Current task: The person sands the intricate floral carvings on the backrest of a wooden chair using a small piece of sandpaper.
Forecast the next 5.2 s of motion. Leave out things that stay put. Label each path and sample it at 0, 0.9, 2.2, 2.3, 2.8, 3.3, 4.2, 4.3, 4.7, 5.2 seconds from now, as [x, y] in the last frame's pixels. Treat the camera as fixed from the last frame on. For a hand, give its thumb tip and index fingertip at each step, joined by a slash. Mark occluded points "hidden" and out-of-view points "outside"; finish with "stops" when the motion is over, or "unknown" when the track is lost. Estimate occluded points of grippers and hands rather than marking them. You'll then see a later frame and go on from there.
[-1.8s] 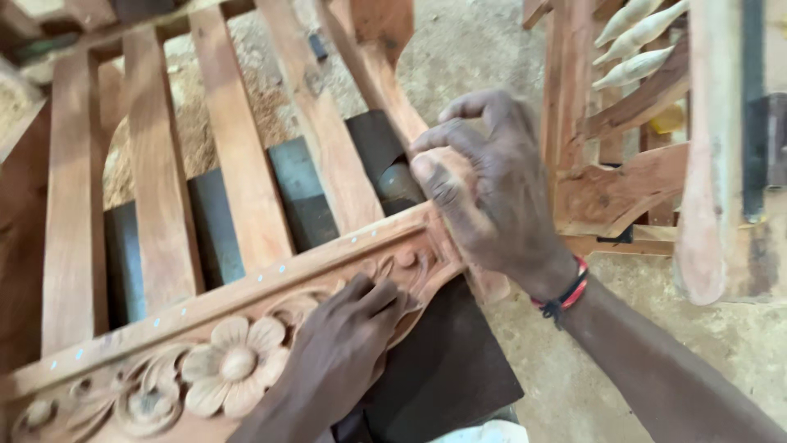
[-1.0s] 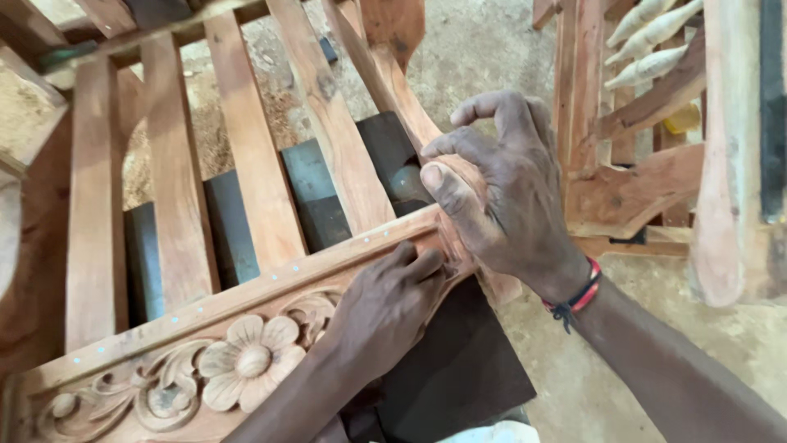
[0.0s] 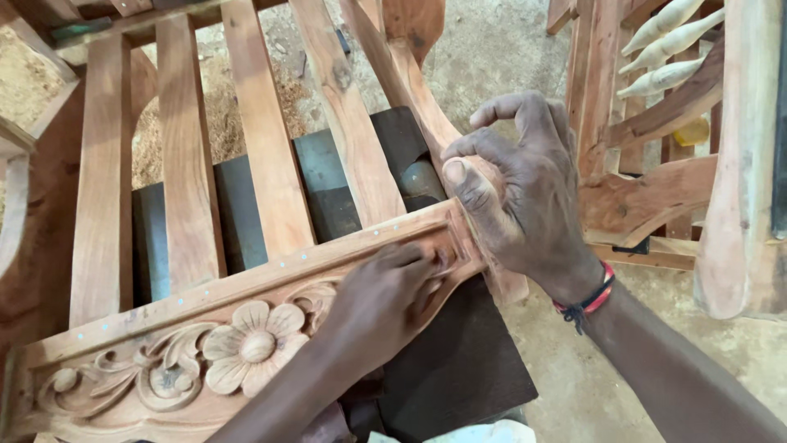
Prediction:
left hand: [446, 290]/[430, 286] [447, 275]/[426, 279] [454, 276]/[426, 280] [442, 280]/[417, 286] [462, 274]/[434, 279] [423, 305]/[422, 281] [427, 299]/[409, 285] [428, 292]/[418, 277] [412, 290]/[425, 265] [385, 308]/[402, 284]
right hand: [450, 170]/[453, 157] [441, 170]/[454, 161] [436, 185]/[454, 170] [435, 183]/[456, 173] [437, 184]/[456, 170] [450, 168]/[459, 156] [443, 175]/[462, 162] [439, 174]/[462, 162] [439, 174]/[459, 162] [444, 179]/[462, 163]

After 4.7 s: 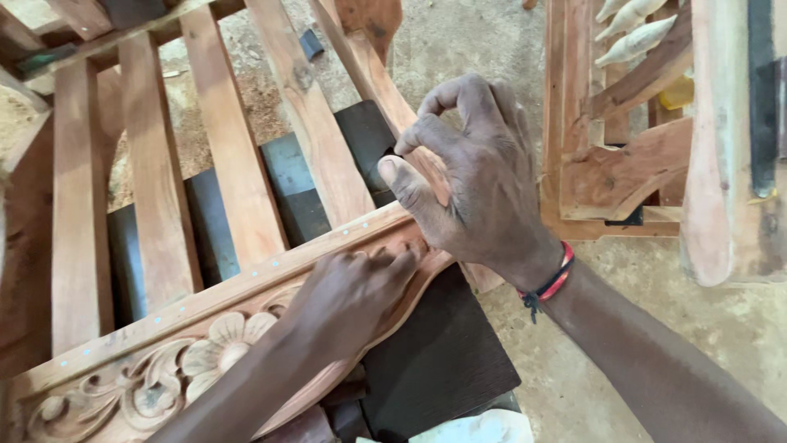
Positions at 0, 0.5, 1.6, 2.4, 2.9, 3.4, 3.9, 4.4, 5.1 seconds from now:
left hand: [388, 286]/[401, 260] [363, 307]/[379, 281] [385, 297]/[388, 284] [373, 318]/[369, 302] [367, 313]/[366, 284] [351, 304]/[374, 286] [387, 301]/[392, 290] [367, 302]/[382, 284] [366, 309]/[366, 299]
right hand: [384, 166]/[407, 151] [389, 171]/[411, 152] [393, 169]/[416, 153] [401, 166]/[420, 150] [403, 168]/[422, 152] [401, 175]/[424, 158] [399, 170]/[422, 159] [401, 182]/[429, 170] [403, 180]/[436, 173]

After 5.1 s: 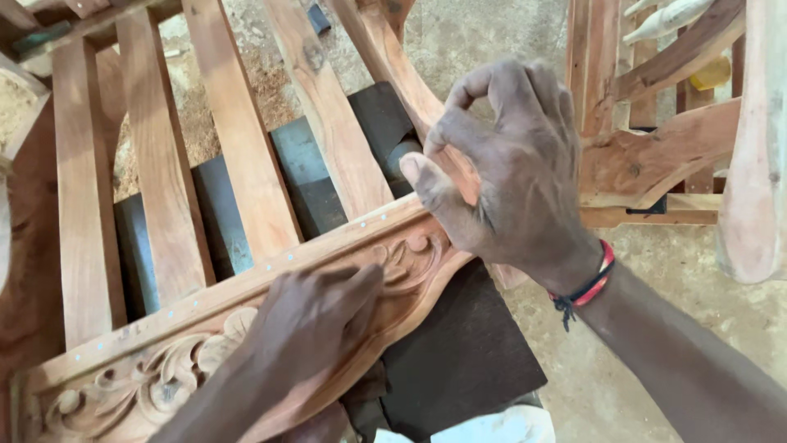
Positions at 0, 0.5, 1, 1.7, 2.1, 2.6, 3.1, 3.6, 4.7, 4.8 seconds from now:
small folded piece of sandpaper: hidden [347, 280] hidden hidden hidden hidden [311, 266] [325, 264] hidden hidden
left hand: [378, 298]/[377, 288] [332, 296]/[332, 285] [375, 299]/[383, 286] [412, 285]/[410, 257] [455, 261]/[425, 257] [382, 296]/[371, 293] [310, 278]/[309, 279] [327, 280]/[320, 287] [436, 270]/[416, 270] [445, 263]/[424, 263]
right hand: [416, 162]/[450, 155] [414, 159]/[442, 150] [417, 163]/[448, 154] [412, 164]/[446, 159] [417, 161]/[450, 158] [443, 140]/[467, 155] [468, 109]/[474, 137] [456, 102]/[462, 133] [451, 120]/[470, 141] [448, 122]/[467, 139]

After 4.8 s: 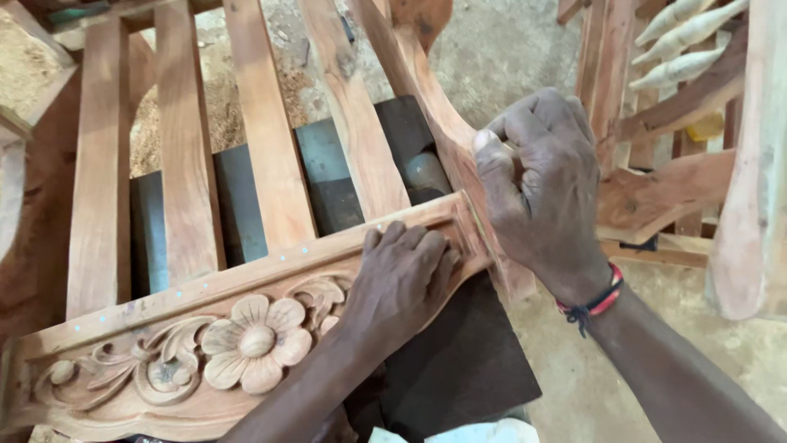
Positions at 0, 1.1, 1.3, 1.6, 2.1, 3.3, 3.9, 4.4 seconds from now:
left hand: [454, 269]/[433, 268] [442, 270]/[430, 267] [448, 273]/[435, 267] [413, 286]/[405, 283] [466, 274]/[448, 267] [465, 274]/[451, 263] [466, 261]/[445, 268] [468, 263]/[461, 254]

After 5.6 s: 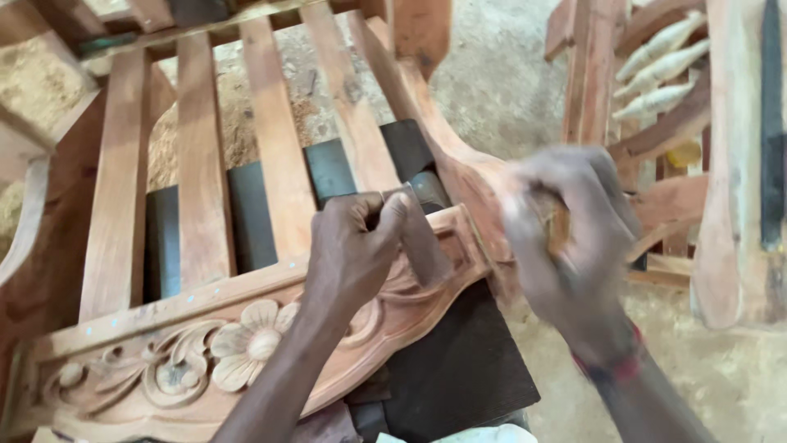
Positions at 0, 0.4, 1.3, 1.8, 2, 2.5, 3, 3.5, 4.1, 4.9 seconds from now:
small folded piece of sandpaper: [421, 240] [438, 300] [463, 262] [462, 260] [470, 269] [461, 279] [464, 277] [461, 259] [465, 278] [468, 266]
left hand: [404, 196]/[407, 222] [435, 288]/[430, 338] [376, 266]/[356, 245] [369, 269]/[352, 259] [381, 268]/[352, 263] [368, 263]/[347, 260] [373, 267]/[350, 259] [375, 273]/[348, 253] stops
right hand: [518, 190]/[518, 176] [453, 345]/[443, 287] [481, 298]/[476, 262] [472, 292]/[465, 257] [480, 284]/[473, 256] [474, 288]/[459, 258] [482, 303]/[468, 266] [481, 290]/[475, 258] [472, 289]/[465, 257] [481, 290]/[471, 257]

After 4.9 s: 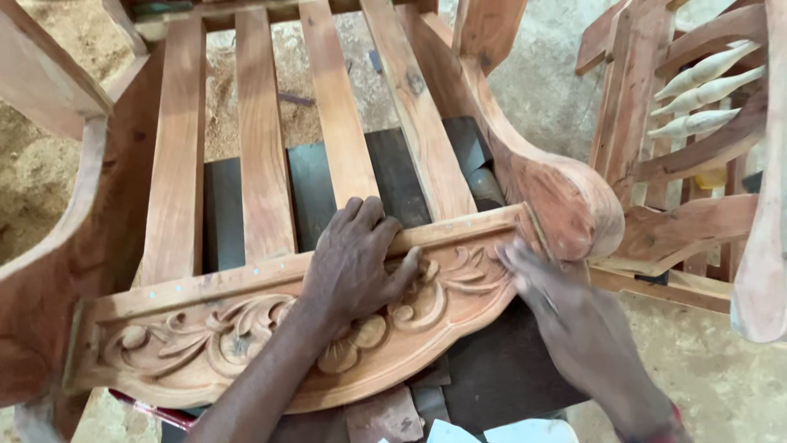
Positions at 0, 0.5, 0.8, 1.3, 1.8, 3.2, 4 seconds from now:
small folded piece of sandpaper: [507, 258] [499, 253] [494, 255] [492, 251] [493, 249] hidden hidden
left hand: [415, 253]/[391, 236] [413, 254]/[388, 234] [410, 255]/[385, 237] [411, 253]/[384, 239] [408, 255]/[383, 239] [504, 228]/[474, 232] [493, 226]/[476, 232]
right hand: [521, 281]/[509, 250] [517, 282]/[503, 252] [516, 276]/[498, 248] [515, 281]/[493, 249] [507, 277]/[495, 246] [602, 232]/[579, 217] [610, 221]/[552, 199]

